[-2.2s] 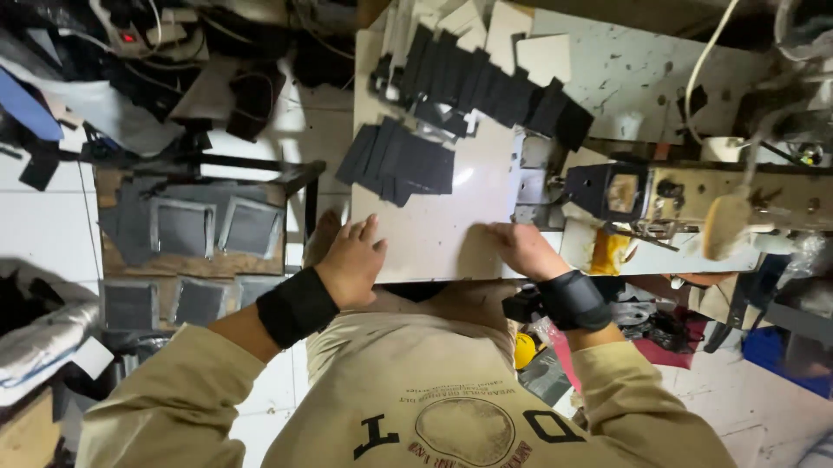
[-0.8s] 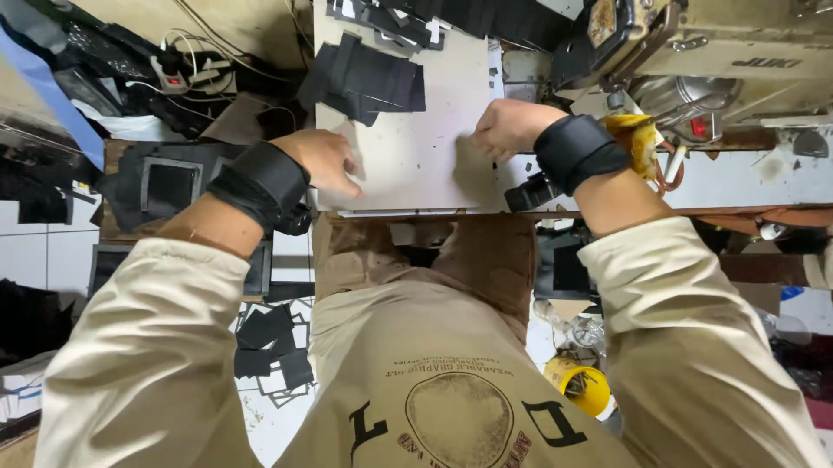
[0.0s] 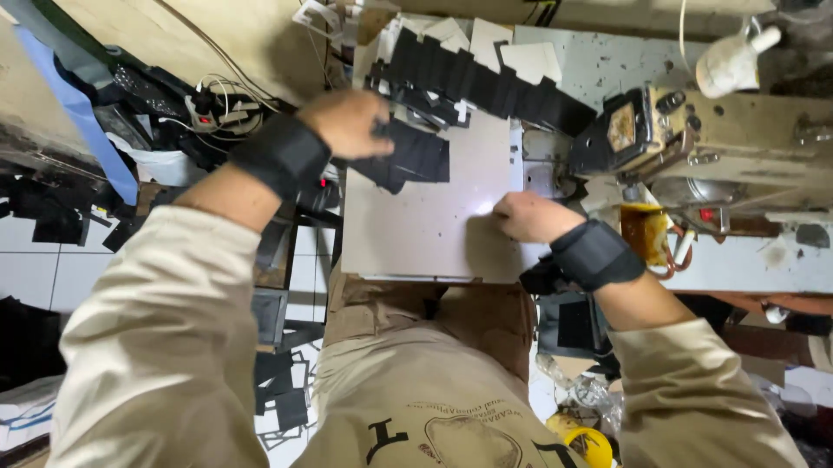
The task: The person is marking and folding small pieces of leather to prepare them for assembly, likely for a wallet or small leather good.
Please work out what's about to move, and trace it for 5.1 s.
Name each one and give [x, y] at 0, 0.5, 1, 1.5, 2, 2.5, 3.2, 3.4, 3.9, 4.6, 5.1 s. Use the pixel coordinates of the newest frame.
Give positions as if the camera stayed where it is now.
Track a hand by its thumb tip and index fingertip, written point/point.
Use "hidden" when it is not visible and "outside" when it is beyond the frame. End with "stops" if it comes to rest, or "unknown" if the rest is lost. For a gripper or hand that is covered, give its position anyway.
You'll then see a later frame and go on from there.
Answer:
black T-shaped leather card-slot piece: [409, 57] [416, 59] [399, 40] [446, 121] [396, 199] [454, 237] stops
black T-shaped leather card-slot piece: [439, 69] [439, 69] [428, 60] [461, 166] [428, 114] [428, 114] [428, 114] [428, 114] hidden hidden hidden
black square leather panel: [267, 316] [267, 316] [267, 316] [267, 316] [267, 316] [267, 316] [267, 316] [267, 316] [257, 319] [430, 252] [452, 261]
left hand: [388, 151]/[380, 128] [407, 56]/[391, 40] [380, 16]/[366, 18] [444, 107]/[451, 93] [394, 154]/[408, 141] [445, 192]/[457, 182] [226, 335]/[227, 296] [248, 357]/[259, 323] [250, 347]/[257, 339] [431, 225]/[435, 215] [454, 233]/[458, 219]
right hand: [499, 224]/[500, 221] [487, 223]/[492, 223] [498, 222]/[490, 218] [485, 194]/[488, 178] [484, 121]/[487, 97] [504, 198]/[500, 182] [469, 233]/[465, 214] [467, 232]/[460, 212] [485, 223]/[483, 205] [485, 236]/[485, 227] [486, 240]/[490, 241]

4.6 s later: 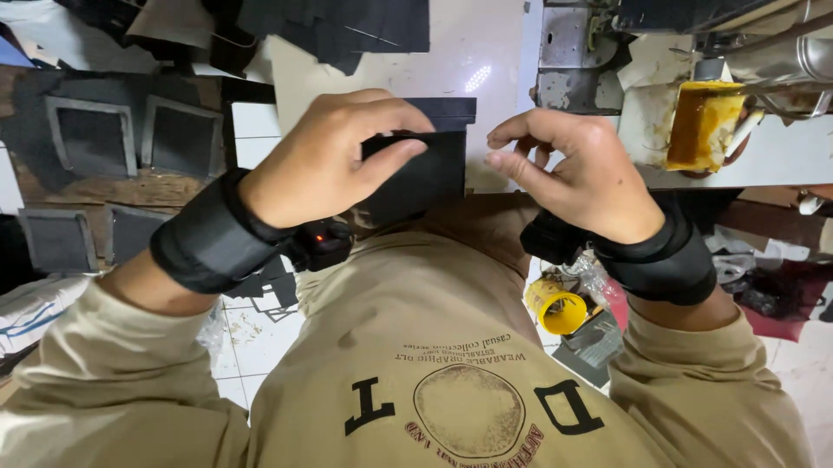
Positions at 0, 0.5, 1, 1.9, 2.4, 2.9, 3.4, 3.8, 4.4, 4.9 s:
black T-shaped leather card-slot piece: [445, 112] [445, 112] [445, 112] [445, 112] [445, 112] [445, 112] [445, 112] [445, 112] [445, 112] [432, 125]
black square leather panel: [416, 175] [446, 178] [446, 167] [440, 176] [442, 177] [441, 181] [442, 180] [442, 178] [442, 178] [418, 176]
left hand: [417, 148]/[422, 128] [451, 151]/[456, 127] [407, 152]/[404, 164] [411, 153]/[399, 171] [411, 154]/[398, 174] [410, 156]/[396, 179] [409, 155]/[395, 177] [411, 154]/[397, 176] [411, 155]/[399, 177] [401, 154]/[372, 164]
right hand: [497, 156]/[498, 141] [496, 156]/[501, 155] [494, 148]/[502, 125] [482, 159]/[479, 142] [484, 159]/[483, 143] [484, 166]/[479, 148] [484, 167]/[478, 147] [483, 164]/[479, 144] [484, 166]/[478, 146] [478, 169]/[473, 154]

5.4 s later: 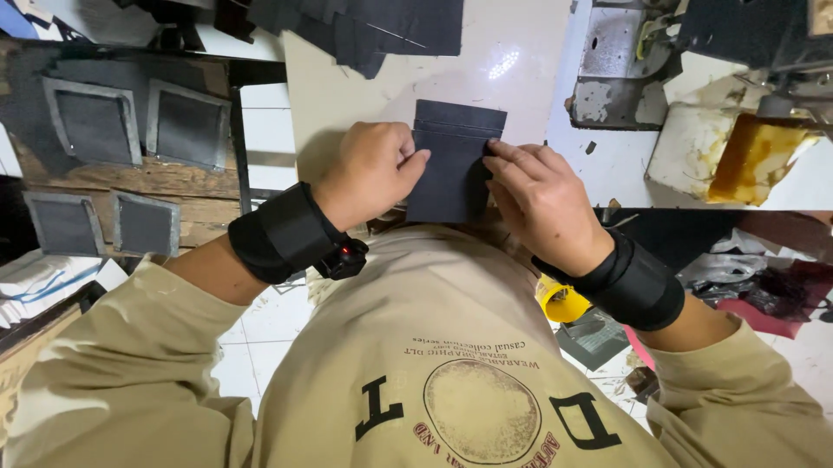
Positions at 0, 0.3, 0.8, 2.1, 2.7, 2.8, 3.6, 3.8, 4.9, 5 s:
black T-shaped leather card-slot piece: [459, 117] [460, 120] [470, 123] [470, 123] [470, 123] [470, 123] [472, 139] [525, 154] [417, 122] [421, 135]
black square leather panel: [452, 175] [451, 177] [461, 180] [461, 180] [461, 180] [461, 180] [458, 199] [493, 235] [437, 299] [440, 313]
left hand: [427, 155]/[404, 163] [430, 156]/[400, 167] [415, 187]/[414, 164] [416, 173]/[431, 147] [422, 180]/[411, 167] [422, 183]/[410, 165] [432, 162]/[441, 89] [464, 155]/[458, 97] [324, 170]/[294, 141] [333, 179]/[309, 150]
right hand: [497, 184]/[489, 160] [497, 190]/[488, 161] [512, 188]/[499, 164] [502, 183]/[493, 166] [488, 191]/[493, 150] [486, 196]/[493, 150] [537, 180]/[547, 146] [534, 187]/[556, 105] [528, 103]/[528, 86] [533, 102]/[528, 85]

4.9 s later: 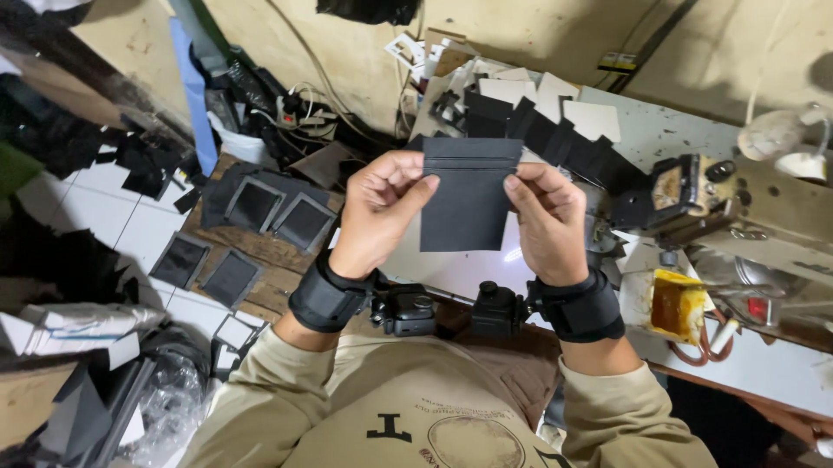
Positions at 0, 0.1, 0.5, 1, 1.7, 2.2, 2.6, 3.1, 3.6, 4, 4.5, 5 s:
black T-shaped leather card-slot piece: [471, 152] [472, 153] [461, 159] [467, 161] [485, 148] [480, 154] [484, 155] [483, 153] [484, 154] [477, 154] [473, 141] [469, 133]
black square leather panel: [466, 208] [467, 208] [466, 217] [473, 217] [483, 210] [478, 211] [479, 212] [476, 212] [474, 212] [468, 211] [463, 196] [461, 190]
left hand: [431, 183]/[428, 166] [434, 184]/[433, 167] [460, 187]/[448, 156] [465, 188]/[457, 165] [453, 188]/[451, 165] [444, 186]/[440, 178] [438, 186]/[439, 171] [435, 185]/[436, 173] [438, 183]/[443, 171] [448, 186]/[437, 173] [460, 211]/[454, 173] [426, 221]/[418, 195]
right hand: [509, 184]/[509, 177] [511, 182]/[509, 175] [506, 186]/[506, 176] [506, 182]/[505, 181] [519, 181]/[524, 174] [518, 181]/[523, 173] [518, 184]/[526, 176] [521, 182]/[526, 177] [515, 183]/[519, 184] [501, 189]/[503, 177] [476, 222]/[487, 183] [470, 225]/[484, 183]

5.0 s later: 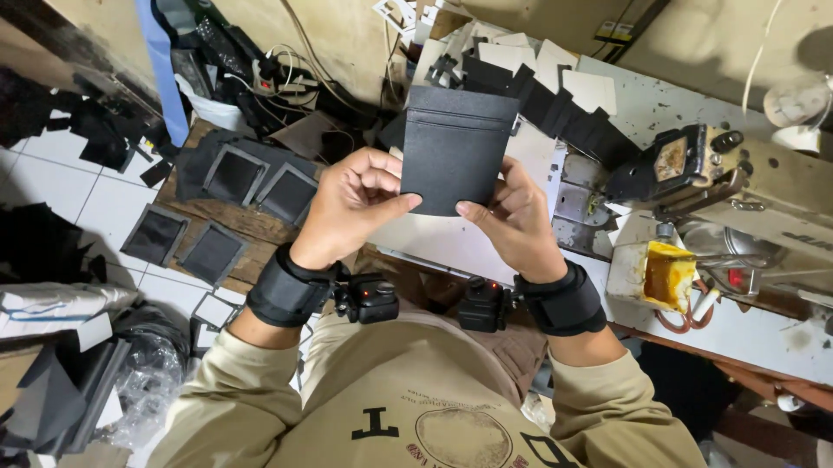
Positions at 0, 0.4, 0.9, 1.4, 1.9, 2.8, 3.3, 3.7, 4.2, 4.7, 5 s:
black T-shaped leather card-slot piece: [462, 107] [406, 140] [274, 221] [155, 364] hidden hidden hidden hidden hidden hidden hidden
black T-shaped leather card-slot piece: [485, 75] [485, 75] [485, 75] [485, 75] [485, 75] [485, 75] [493, 91] [475, 216] [486, 230] stops
black square leather panel: [452, 168] [414, 194] [313, 252] [202, 359] [211, 353] hidden hidden hidden hidden hidden hidden
left hand: [414, 201]/[406, 173] [386, 203]/[389, 182] [282, 257]/[271, 249] [175, 376]/[168, 373] [167, 330]/[157, 330] [458, 134]/[477, 90] [466, 94]/[473, 87] [464, 243]/[473, 237] [273, 227]/[267, 203] [201, 286]/[211, 274] [215, 281]/[219, 277]
right hand: [460, 206]/[475, 160] [436, 222]/[430, 202] [372, 252]/[359, 237] [373, 237]/[368, 223] [418, 219]/[417, 211] [548, 226]/[538, 232] [544, 231]/[537, 230] [537, 230]/[532, 228] [518, 224]/[518, 228] [506, 219]/[508, 223] [512, 222]/[510, 224]

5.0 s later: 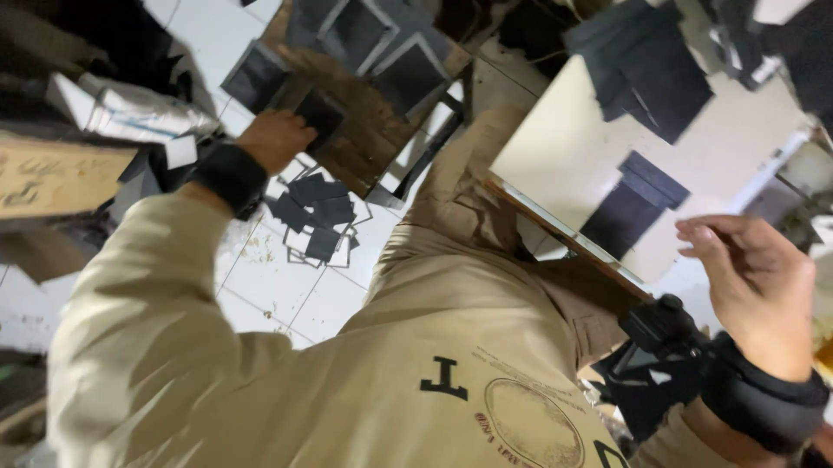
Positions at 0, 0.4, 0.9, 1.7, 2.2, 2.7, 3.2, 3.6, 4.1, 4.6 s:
black square leather panel: [316, 120] [489, 138] [686, 237] [626, 224] [620, 225] [622, 225] stops
left hand: [299, 142]/[304, 138] [487, 140]/[504, 120] [727, 228]/[749, 214] [613, 190]/[590, 202] [607, 192]/[581, 202] [610, 191]/[583, 203] stops
right hand: [699, 230]/[691, 226] [713, 247]/[716, 239] [724, 251]/[738, 253] [671, 234]/[689, 226] [663, 235]/[674, 228] [663, 234]/[675, 228] [670, 233]/[681, 224] stops

